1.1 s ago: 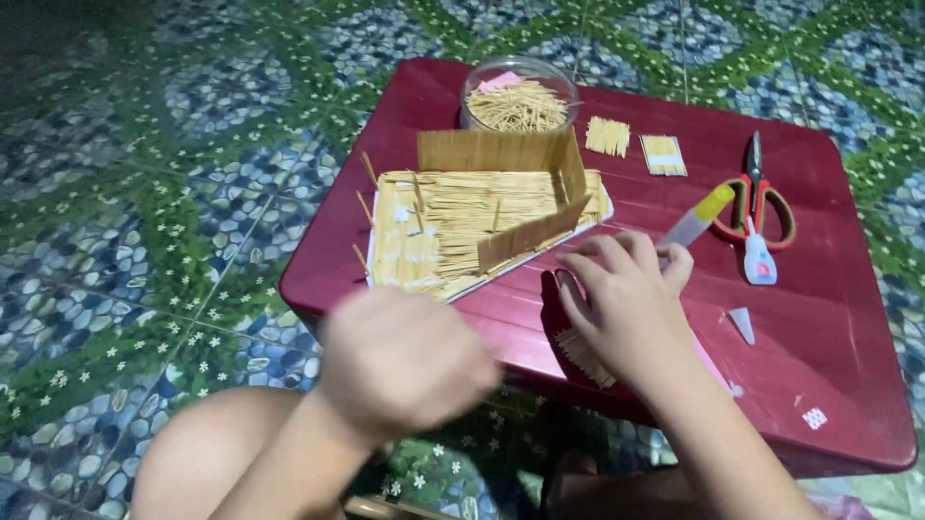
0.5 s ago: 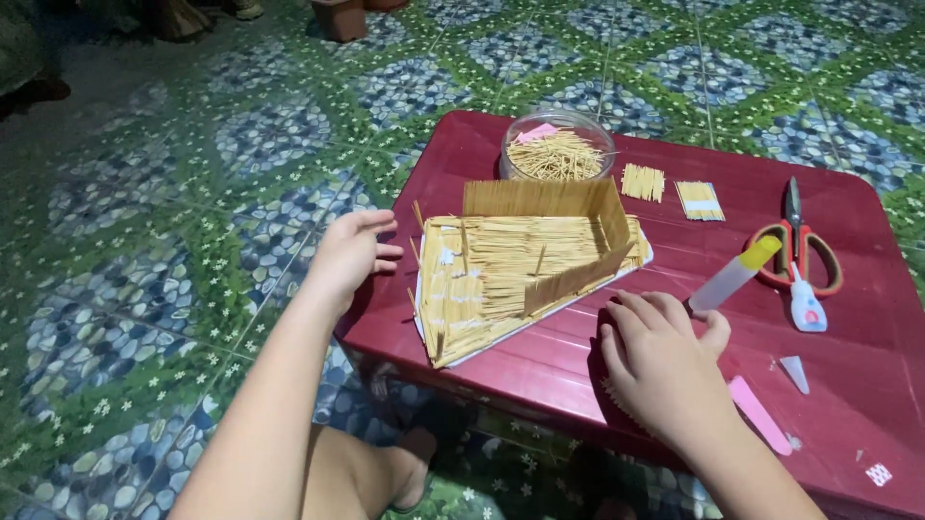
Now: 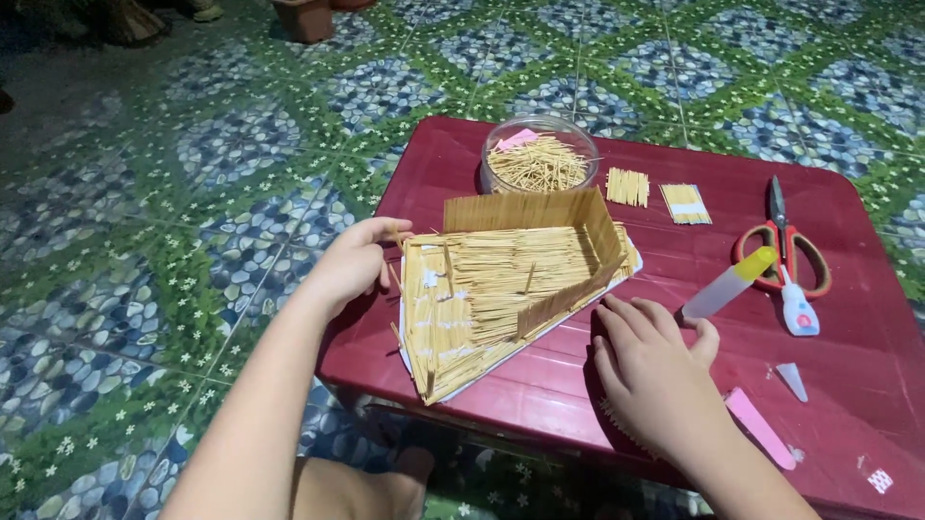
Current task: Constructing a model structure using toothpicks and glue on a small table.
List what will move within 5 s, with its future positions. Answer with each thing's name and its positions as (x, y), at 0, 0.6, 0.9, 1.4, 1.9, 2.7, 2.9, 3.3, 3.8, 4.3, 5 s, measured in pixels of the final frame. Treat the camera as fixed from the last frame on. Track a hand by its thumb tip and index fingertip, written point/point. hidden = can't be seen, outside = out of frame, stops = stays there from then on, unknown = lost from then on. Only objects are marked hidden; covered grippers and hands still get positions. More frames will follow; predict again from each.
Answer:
toothpick model structure with walls: (506, 282) (503, 315) (500, 335) (484, 350) (490, 346) (494, 339) (491, 340) (489, 342) (483, 347) (482, 344) (476, 358)
single toothpick: hidden (651, 281) (651, 281) (651, 281) hidden hidden hidden hidden (590, 302) (596, 292) (577, 294)
left hand: (366, 275)/(413, 230) (343, 309)/(405, 304) (342, 331)/(395, 343) (338, 358)/(380, 391) (351, 337)/(391, 346) (361, 332)/(402, 342) (366, 333)/(409, 341) (358, 336)/(406, 344) (365, 337)/(411, 342) (364, 335)/(416, 324) (355, 367)/(417, 323)
right hand: (601, 343)/(598, 308) (603, 357)/(585, 309) (610, 371)/(584, 315) (600, 354)/(557, 313) (581, 286)/(566, 271) (573, 292)/(574, 289) (583, 291)/(579, 301) (593, 301)/(582, 291) (612, 329)/(633, 338) (601, 314)/(589, 331) (584, 312)/(575, 332)

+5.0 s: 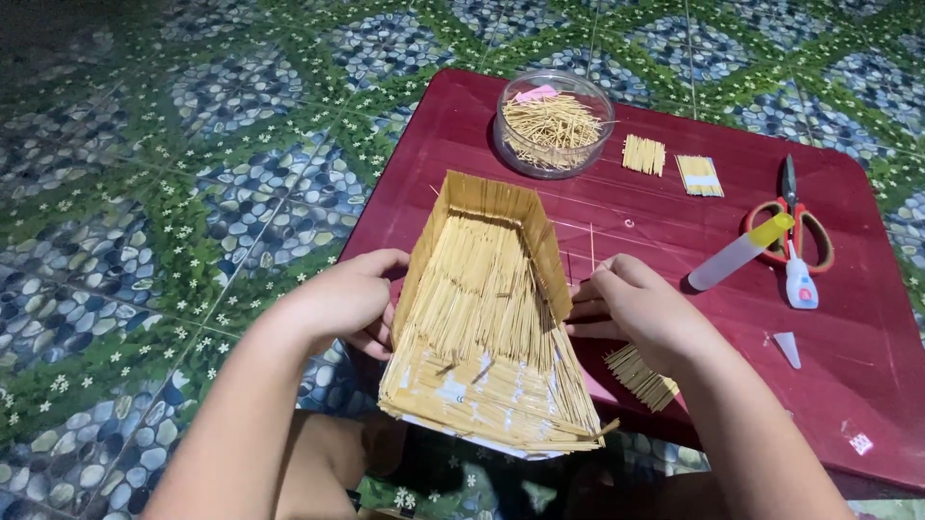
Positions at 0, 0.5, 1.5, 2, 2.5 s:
toothpick model structure with walls: (484, 311) (478, 304) (472, 253) stops
single toothpick: (591, 250) (578, 234) (604, 182) (648, 260) (710, 267)
left hand: (369, 306)/(428, 272) (365, 303)/(418, 256) (348, 259)/(387, 220) (356, 267)/(394, 236) (319, 255)/(354, 219)
right hand: (595, 270)/(585, 289) (580, 259)/(570, 270) (601, 206)/(596, 218) (662, 297)/(667, 310) (712, 316)/(712, 327)

